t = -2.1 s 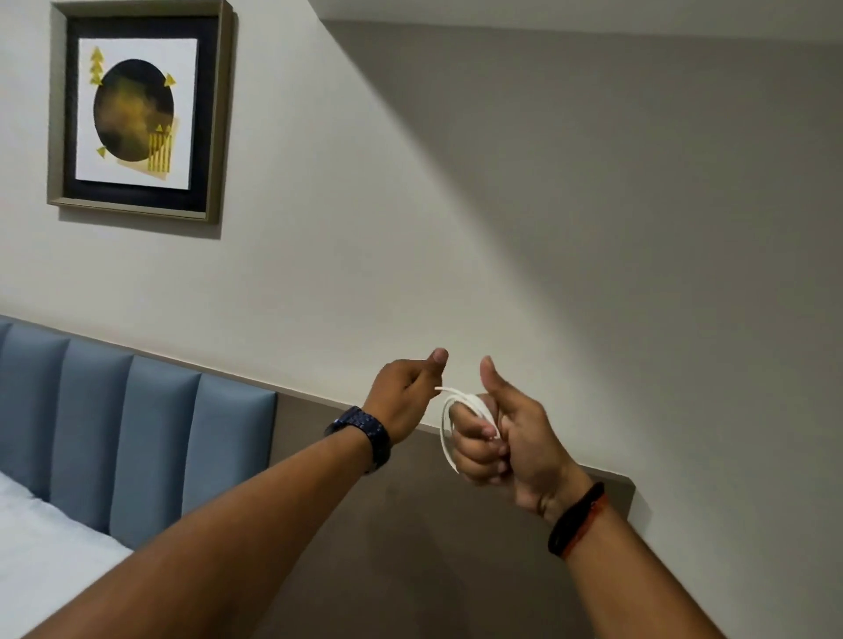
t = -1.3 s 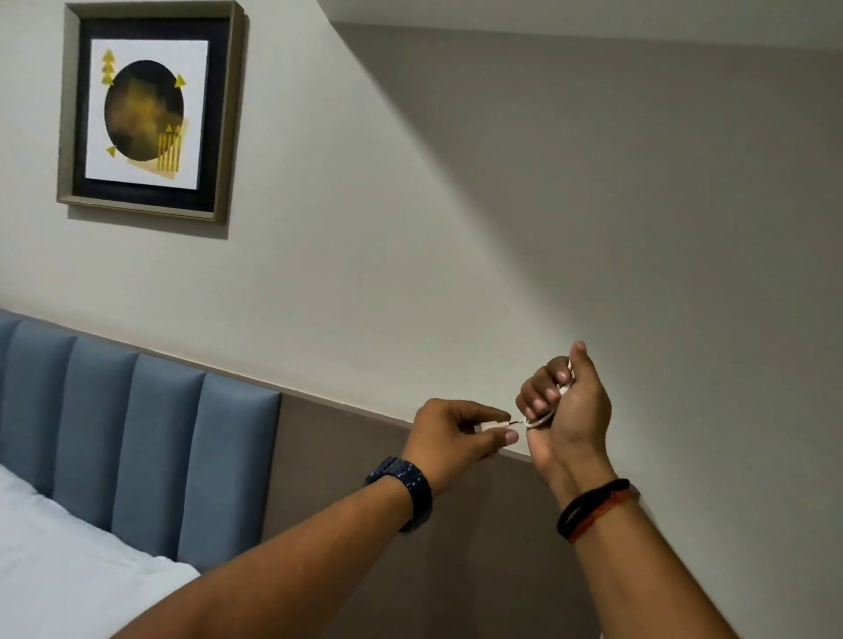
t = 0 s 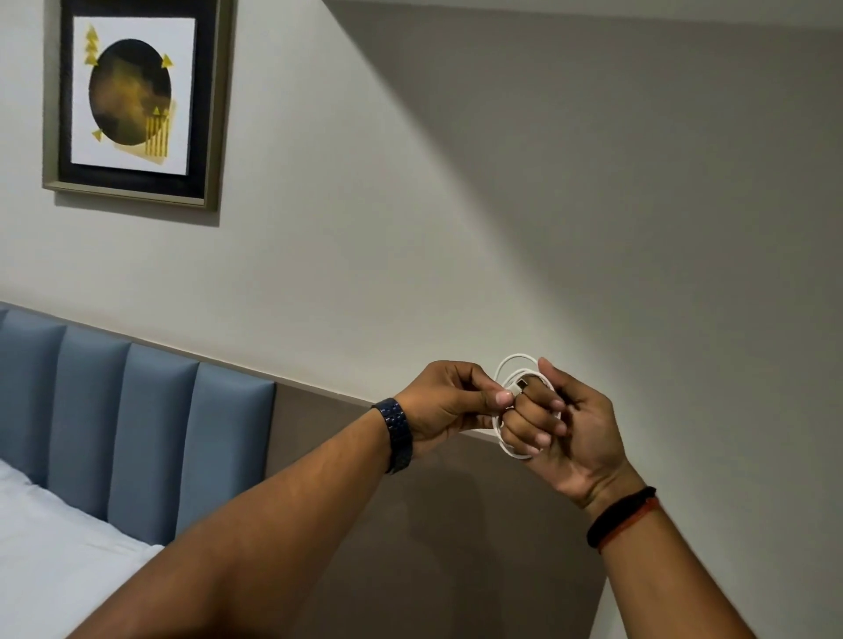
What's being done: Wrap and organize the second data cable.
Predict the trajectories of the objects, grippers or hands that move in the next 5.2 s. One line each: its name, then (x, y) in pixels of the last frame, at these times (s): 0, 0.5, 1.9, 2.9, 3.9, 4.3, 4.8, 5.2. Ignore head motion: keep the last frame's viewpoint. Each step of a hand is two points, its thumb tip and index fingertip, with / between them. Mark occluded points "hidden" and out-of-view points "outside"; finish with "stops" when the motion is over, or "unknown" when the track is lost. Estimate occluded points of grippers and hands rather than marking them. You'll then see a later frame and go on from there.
white data cable: (519, 402) (513, 402) (499, 397) (487, 400) (503, 401) (495, 395) (489, 399) (474, 403)
left hand: (506, 402)/(501, 401) (512, 405)/(498, 399) (426, 387)/(421, 393) (483, 407)/(460, 385) (474, 392)/(482, 402) (481, 394)/(464, 391) (491, 382)/(478, 402) (455, 394)/(439, 411)
right hand: (537, 361)/(559, 411) (538, 370)/(533, 408) (524, 373)/(516, 399) (508, 373)/(495, 398) (521, 380)/(511, 404) (514, 374)/(502, 396) (500, 376)/(494, 402) (492, 384)/(482, 412)

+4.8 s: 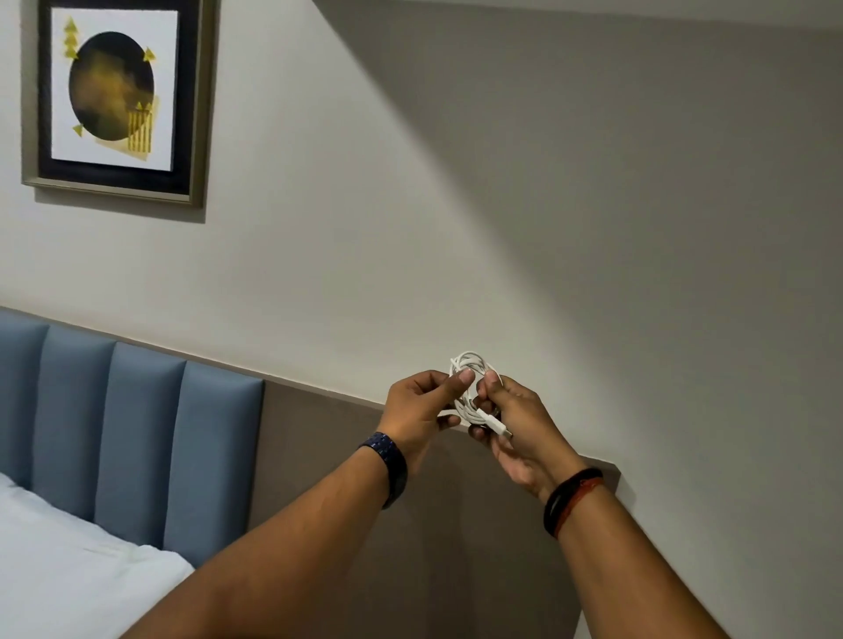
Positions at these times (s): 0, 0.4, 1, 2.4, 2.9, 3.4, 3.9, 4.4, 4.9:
white data cable: (474, 393) (460, 397) (459, 402) (479, 409) (476, 398) (467, 416) (463, 413) (478, 416) (457, 420)
left hand: (476, 376)/(463, 396) (442, 388)/(426, 405) (452, 396)/(455, 406) (438, 413)/(443, 425) (467, 405)/(453, 398) (444, 416)/(437, 410) (444, 399)/(440, 405) (470, 397)/(453, 412) (452, 395)/(432, 409)
right hand: (486, 370)/(479, 395) (477, 377)/(468, 405) (473, 379)/(466, 406) (497, 388)/(503, 419) (491, 382)/(482, 407) (483, 400)/(468, 421) (472, 410)/(477, 416) (481, 421)/(491, 431) (497, 437)/(497, 432)

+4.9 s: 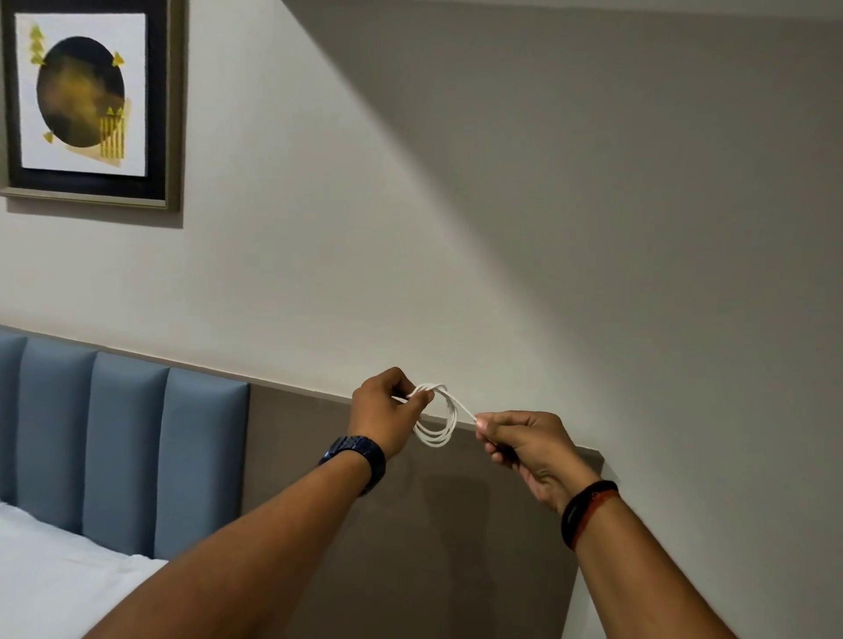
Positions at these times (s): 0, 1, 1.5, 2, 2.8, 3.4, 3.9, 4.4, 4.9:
white data cable: (436, 414) (461, 406) (459, 406) (460, 417) (438, 417) (443, 408) (457, 401) (467, 422) (438, 583)
left hand: (430, 389)/(411, 403) (453, 377)/(443, 392) (456, 376)/(440, 388) (450, 398)/(436, 406) (428, 390)/(412, 399) (436, 381)/(430, 394) (450, 375)/(442, 389) (461, 397)/(450, 408) (433, 556)/(426, 554)
right hand: (475, 428)/(475, 423) (483, 401)/(473, 396) (469, 406)/(479, 391) (471, 411)/(484, 389) (463, 427)/(458, 421) (478, 420)/(469, 411) (466, 399)/(476, 409) (482, 421)/(487, 402) (445, 585)/(454, 576)

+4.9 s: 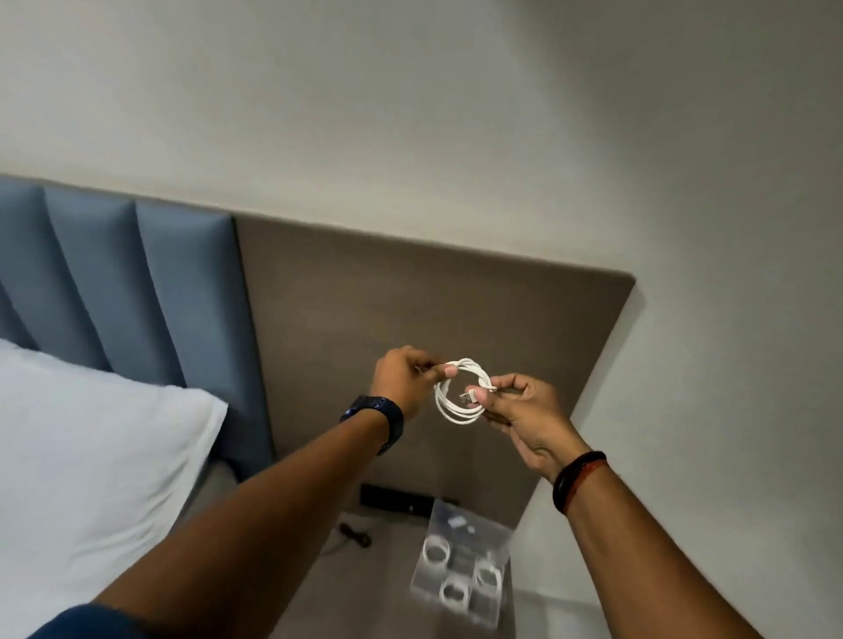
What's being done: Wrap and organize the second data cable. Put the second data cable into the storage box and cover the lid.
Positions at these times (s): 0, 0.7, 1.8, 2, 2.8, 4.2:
white data cable: (462, 391) (441, 565) (431, 575) stops
clear plastic storage box lid: (470, 530) (470, 530) (470, 530) (470, 530) (470, 530) (460, 571)
left hand: (456, 369)/(448, 368) (433, 555)/(428, 554) (424, 569)/(419, 569) (422, 574)/(419, 570) (427, 574)/(425, 568) (428, 597)/(436, 578)
right hand: (471, 393)/(479, 384) (446, 568)/(452, 562) (444, 574)/(445, 573) (441, 574)/(444, 577) (440, 564)/(443, 570) (477, 616)/(482, 597)

